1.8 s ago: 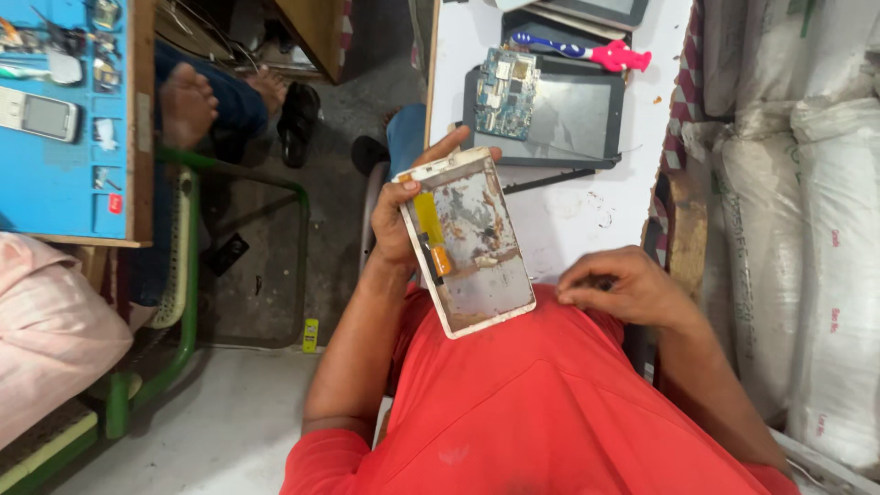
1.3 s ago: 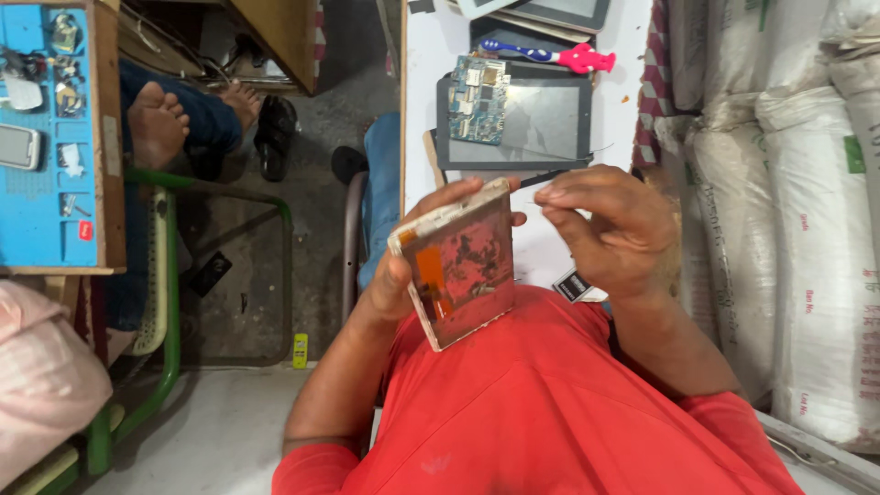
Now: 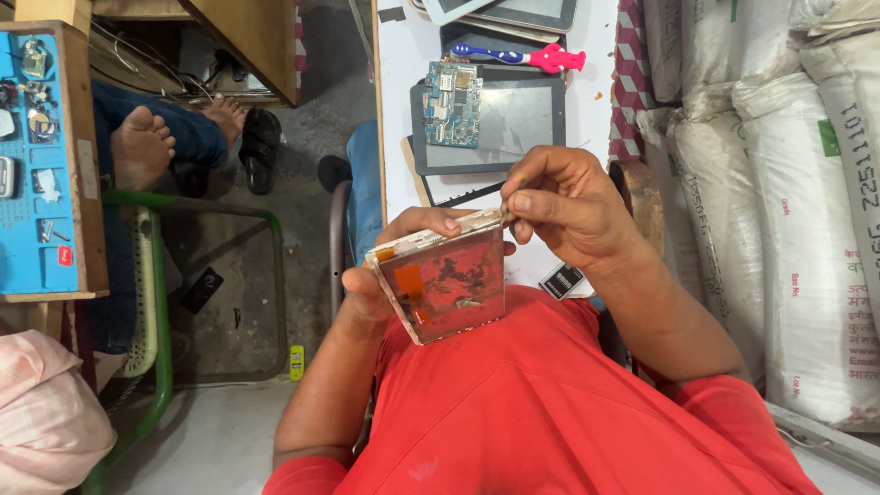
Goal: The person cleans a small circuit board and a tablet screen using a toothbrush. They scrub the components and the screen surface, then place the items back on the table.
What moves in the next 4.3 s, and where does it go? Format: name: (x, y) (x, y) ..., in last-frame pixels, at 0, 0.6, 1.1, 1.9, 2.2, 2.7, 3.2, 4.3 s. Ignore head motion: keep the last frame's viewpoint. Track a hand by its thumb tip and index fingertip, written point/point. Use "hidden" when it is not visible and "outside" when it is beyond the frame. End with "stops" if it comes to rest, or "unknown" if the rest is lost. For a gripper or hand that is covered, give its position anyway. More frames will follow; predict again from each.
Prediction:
white tablet frame with touch glass: (437, 272) (440, 254) (423, 245) (436, 225) (429, 212) (489, 206) stops
tablet LCD panel with metal rim: (447, 283) (458, 305) (437, 270) (485, 203) (542, 185) (556, 194) (425, 233) (437, 265)
pink and blue toothbrush: (520, 56) (520, 56) (520, 56) (520, 56) (520, 56) (520, 56) (520, 56) (530, 167)
small thin metal blade: (503, 214) (498, 241) (536, 181) hidden hidden hidden hidden hidden
left hand: (341, 275)/(456, 232) (373, 214)/(437, 185) (381, 252)/(432, 162) (429, 229)/(414, 169) (392, 206)/(372, 175) (443, 224)/(411, 178) (364, 228)/(440, 168) (406, 289)/(449, 170)
right hand: (524, 200)/(517, 194) (518, 236)/(510, 227) (551, 184)/(561, 160) (502, 275)/(490, 194) (599, 221)/(518, 173) (637, 213)/(524, 168) (516, 219)/(489, 221) (502, 181)/(501, 151)

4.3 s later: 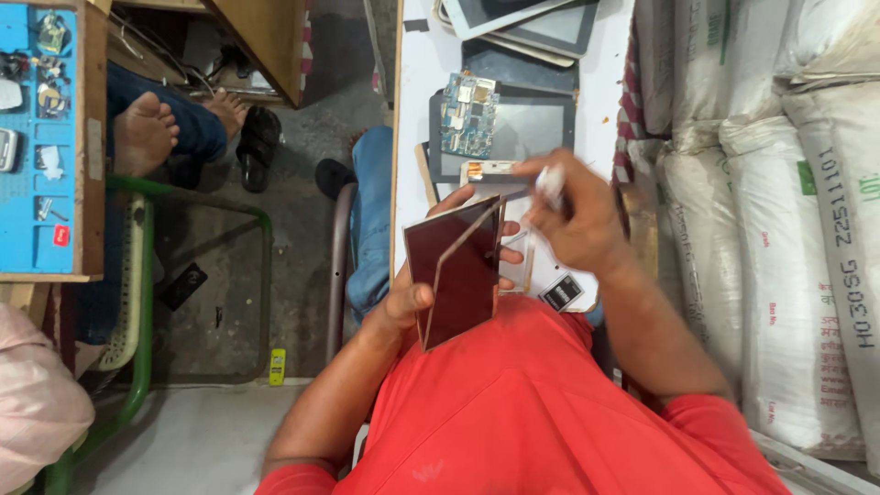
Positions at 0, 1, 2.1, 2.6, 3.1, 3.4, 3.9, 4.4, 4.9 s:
tablet LCD panel with metal rim: (455, 272) (493, 290) (421, 262) (411, 225) (400, 218) (438, 223) (409, 212) (406, 209) (423, 214)
pink and blue toothbrush: (550, 186) (630, 214) (597, 183) (514, 265) (512, 292) (484, 202) (452, 260) (509, 277) (478, 212)
left hand: (429, 292)/(471, 181) (469, 359)/(507, 225) (384, 240)/(445, 171) (361, 221)/(403, 137) (337, 214)/(375, 126) (396, 243)/(420, 138) (330, 219)/(401, 123) (341, 208)/(403, 128) (360, 211)/(417, 131)
right hand: (522, 197)/(524, 168) (596, 250)/(582, 236) (579, 207)/(543, 207) (514, 277)/(477, 274) (492, 312)/(463, 316) (466, 216)/(457, 191) (433, 265)/(412, 254) (490, 287)/(476, 274) (470, 222)/(460, 200)

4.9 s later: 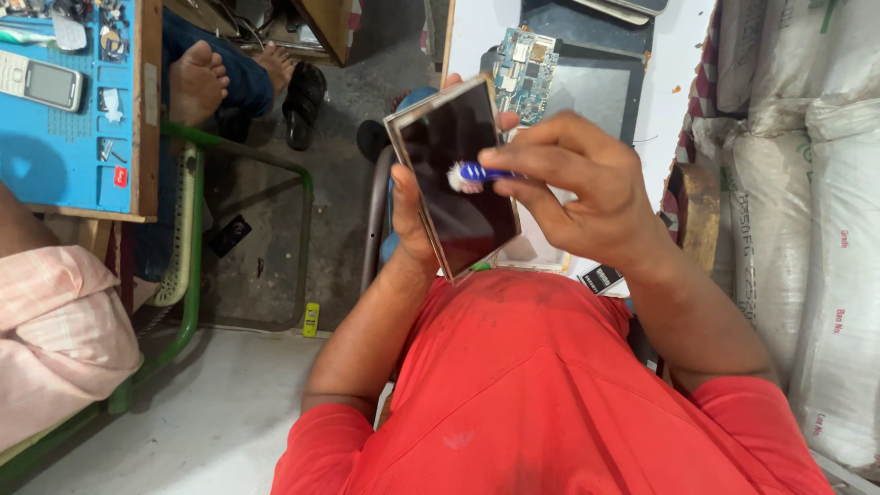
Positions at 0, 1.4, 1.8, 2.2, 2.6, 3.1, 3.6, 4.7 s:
tablet LCD panel with metal rim: (454, 176) (420, 161) (417, 166) (428, 162) (423, 167) (424, 169) (433, 172) (423, 171)
pink and blue toothbrush: (512, 176) (526, 242) (569, 200) (548, 290) (661, 225) (674, 191) (676, 239) (524, 174)
left hand: (389, 168)/(453, 88) (338, 146)/(391, 77) (329, 173)/(389, 73) (384, 211)/(373, 75) (341, 190)/(369, 73) (342, 190)/(371, 78) (381, 162)/(393, 86) (367, 186)/(374, 90)
right hand: (502, 186)/(493, 160) (512, 256)/(489, 247) (534, 207)/(540, 170) (488, 275)/(490, 257) (600, 205)/(604, 189) (623, 162)/(626, 150) (659, 228)/(631, 178) (512, 189)/(480, 151)

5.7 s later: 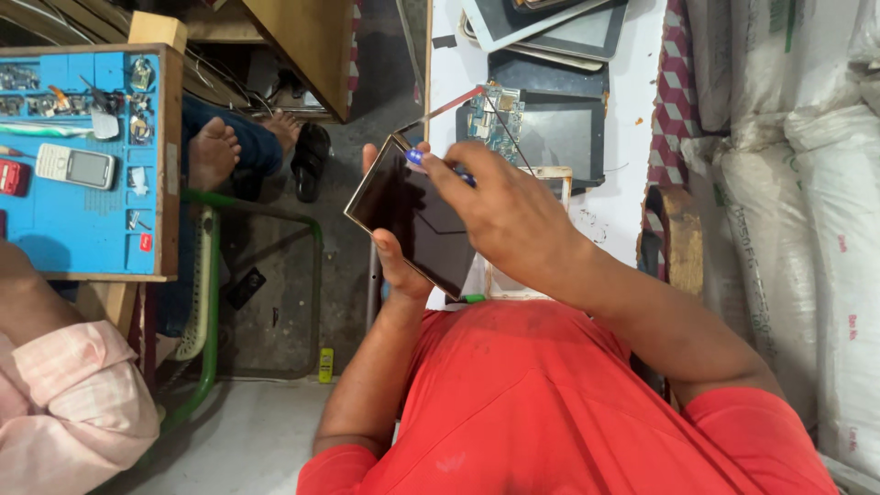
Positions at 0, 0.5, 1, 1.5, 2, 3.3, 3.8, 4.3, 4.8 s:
tablet LCD panel with metal rim: (413, 217) (363, 219) (416, 242) (437, 236) (443, 237) (438, 248) (468, 240) stops
pink and blue toothbrush: (470, 180) (540, 271) (544, 255) (561, 249) (571, 253) (570, 260) (560, 258) (558, 261) (602, 254)
left hand: (378, 234)/(365, 145) (299, 237)/(300, 159) (327, 281)/(359, 166) (370, 284)/(388, 157) (366, 255)/(396, 157) (374, 277)/(404, 173) (397, 198)/(441, 184) (399, 207)/(446, 197) (404, 240)/(453, 227)
right hand: (472, 201)/(430, 155) (534, 289)/(510, 264) (523, 267)/(514, 252) (531, 254)/(524, 243) (545, 252)/(537, 242) (522, 267)/(523, 260) (516, 265)/(528, 269) (515, 267)/(523, 261) (531, 246)/(543, 214)

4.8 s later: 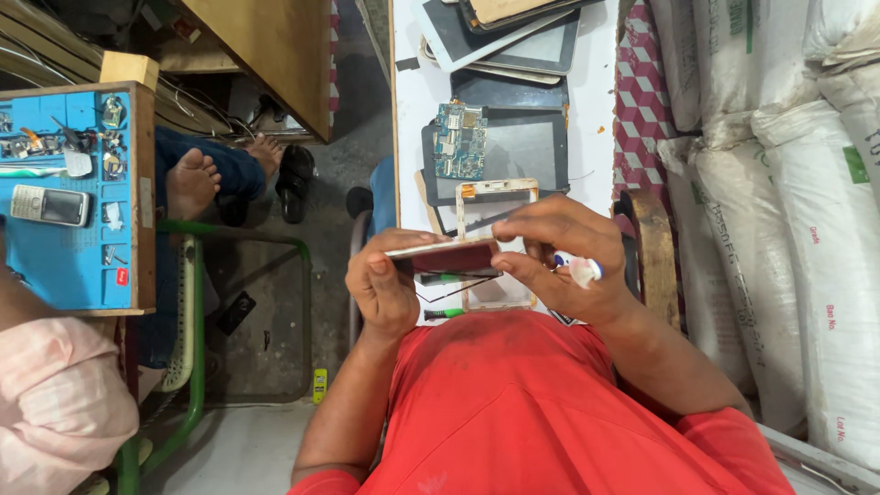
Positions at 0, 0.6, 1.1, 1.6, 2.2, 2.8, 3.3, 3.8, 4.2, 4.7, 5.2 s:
tablet LCD panel with metal rim: (443, 256) (457, 272) (474, 265) (481, 267) (486, 270) (490, 267) (483, 251) (478, 248) (477, 262) (466, 273) (462, 287)
pink and blue toothbrush: (567, 264) (572, 270) (571, 273) (566, 270) (580, 243) (581, 221) (571, 231) (552, 274) (567, 274) (586, 301) (579, 310)
left hand: (374, 262)/(424, 245) (458, 282)/(447, 259) (476, 288)/(457, 275) (476, 277)/(463, 268) (450, 265)/(449, 253) (446, 265)/(451, 255) (440, 258)/(442, 253) (482, 265)/(471, 227) (442, 269)/(438, 256) (449, 309)/(423, 280) (456, 305)/(436, 295)
right hand: (499, 260)/(507, 228) (507, 257)/(513, 240) (509, 273)/(517, 251) (506, 267)/(515, 246) (533, 238)/(533, 230) (538, 204)/(540, 219) (537, 211)/(538, 228) (499, 246)/(512, 233) (490, 293)/(508, 232) (516, 274)/(525, 260) (498, 301)/(509, 275)

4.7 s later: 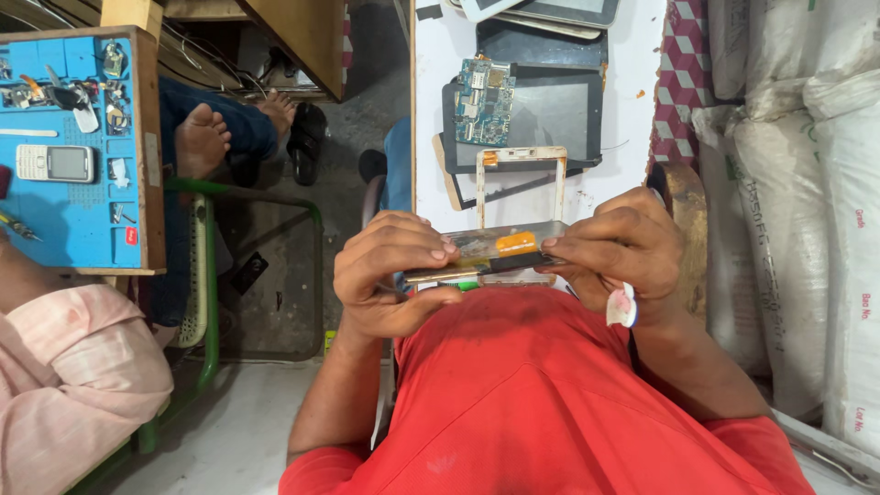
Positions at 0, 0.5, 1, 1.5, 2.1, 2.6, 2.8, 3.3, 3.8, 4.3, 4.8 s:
tablet LCD panel with metal rim: (487, 256) (481, 271) (496, 270) (491, 289) (496, 297) (476, 281) (473, 281) (471, 261) (505, 250) (515, 243) (512, 238)
pink and blue toothbrush: (616, 292) (608, 302) (600, 230) (560, 242) (559, 263) (569, 276) (573, 282) (589, 281) (599, 191) (609, 183) (622, 203)
left hand: (467, 294)/(440, 262) (474, 289)/(453, 278) (451, 240)/(460, 234) (462, 259)/(464, 260) (462, 287)/(466, 269) (462, 290)/(470, 275) (471, 287)/(474, 271) (453, 283)/(448, 250) (469, 232)/(475, 213) (452, 220)/(461, 216) (452, 214)/(458, 199)
right hand: (539, 258)/(551, 245) (518, 286)/(533, 260) (529, 231)/(532, 221) (508, 258)/(518, 243) (512, 275)/(523, 267) (506, 287)/(496, 266) (506, 287)/(502, 273) (524, 262)/(522, 244) (531, 184)/(528, 177) (554, 167)/(555, 159) (567, 194)/(566, 191)

